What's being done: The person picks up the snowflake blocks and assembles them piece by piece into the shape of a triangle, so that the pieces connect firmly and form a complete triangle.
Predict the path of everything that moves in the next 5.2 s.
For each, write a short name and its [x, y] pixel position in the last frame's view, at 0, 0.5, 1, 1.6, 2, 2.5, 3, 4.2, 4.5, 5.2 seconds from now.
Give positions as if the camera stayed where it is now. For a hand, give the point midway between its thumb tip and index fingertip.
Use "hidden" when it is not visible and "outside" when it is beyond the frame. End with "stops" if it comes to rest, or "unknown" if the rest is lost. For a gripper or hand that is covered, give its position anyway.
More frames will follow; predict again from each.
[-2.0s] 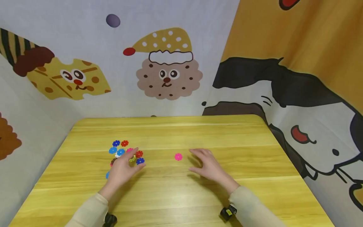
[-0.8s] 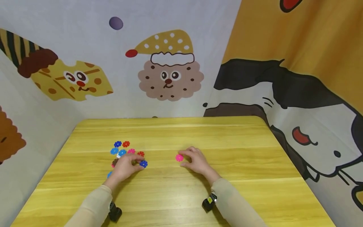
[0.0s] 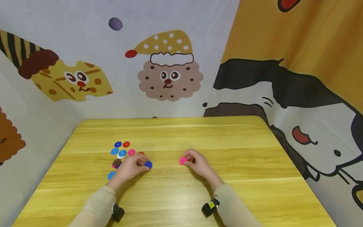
dark blue snowflake block: [148, 165] [169, 159] [174, 160] [177, 160] [178, 161] [180, 160] stops
left hand: [150, 165] [169, 161] [175, 161] [177, 160] [179, 161] [179, 158] [164, 158] [118, 162] stops

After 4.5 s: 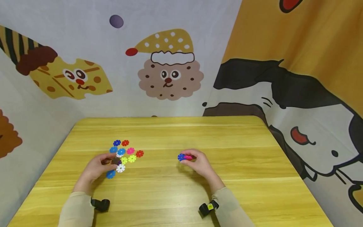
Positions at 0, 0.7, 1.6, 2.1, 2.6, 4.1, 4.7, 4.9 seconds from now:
brown snowflake block: [116, 161] [116, 161] [138, 158] [168, 159] [174, 158] [177, 155] stops
left hand: [116, 161] [116, 164] [139, 159] [169, 160] [175, 159] [176, 156] [161, 155] [146, 155]

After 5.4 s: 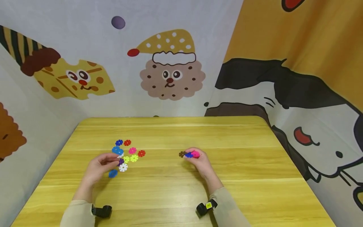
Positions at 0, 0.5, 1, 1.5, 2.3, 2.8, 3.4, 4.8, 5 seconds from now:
light blue snowflake block: [113, 173] [113, 173] [113, 173] [113, 175] [121, 166] [148, 160] [170, 157] [175, 155] [175, 153]
left hand: [118, 160] [109, 168] [112, 173] [114, 175] [120, 167] [147, 161] [170, 157] [175, 155] [174, 153]

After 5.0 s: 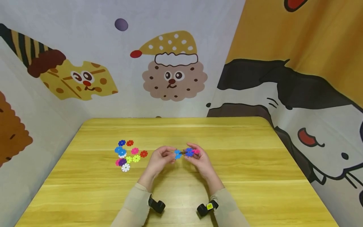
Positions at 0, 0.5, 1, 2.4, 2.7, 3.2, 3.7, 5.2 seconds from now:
white snowflake block: [125, 167] [125, 167] [125, 167] [126, 167] [125, 167] [128, 163] [157, 160] [177, 155]
left hand: [176, 154] [179, 153] [163, 151] [127, 169] [126, 169] [128, 164] [157, 160] [178, 157]

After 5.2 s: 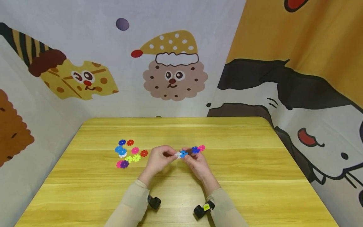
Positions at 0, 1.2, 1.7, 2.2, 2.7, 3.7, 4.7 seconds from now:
pink snowflake block: [201, 148] [189, 132] [188, 132] stops
dark blue snowflake block: [195, 150] [187, 138] stops
brown snowflake block: [189, 151] [184, 143] stops
light blue snowflake block: [123, 151] [123, 151] [123, 151] [123, 151] [123, 151] [122, 152] [160, 155]
left hand: [178, 157] [180, 155] [163, 153] [130, 147] [123, 149] [123, 154] [160, 155]

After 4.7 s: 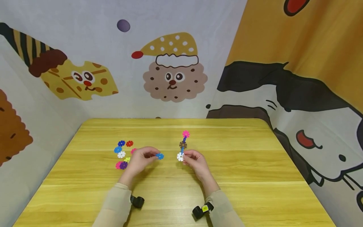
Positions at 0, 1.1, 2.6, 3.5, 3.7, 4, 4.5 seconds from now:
light blue snowflake block: [159, 156] [176, 156] stops
left hand: [159, 156] [175, 156] [175, 155] [177, 155] [170, 153] [149, 149] [123, 151]

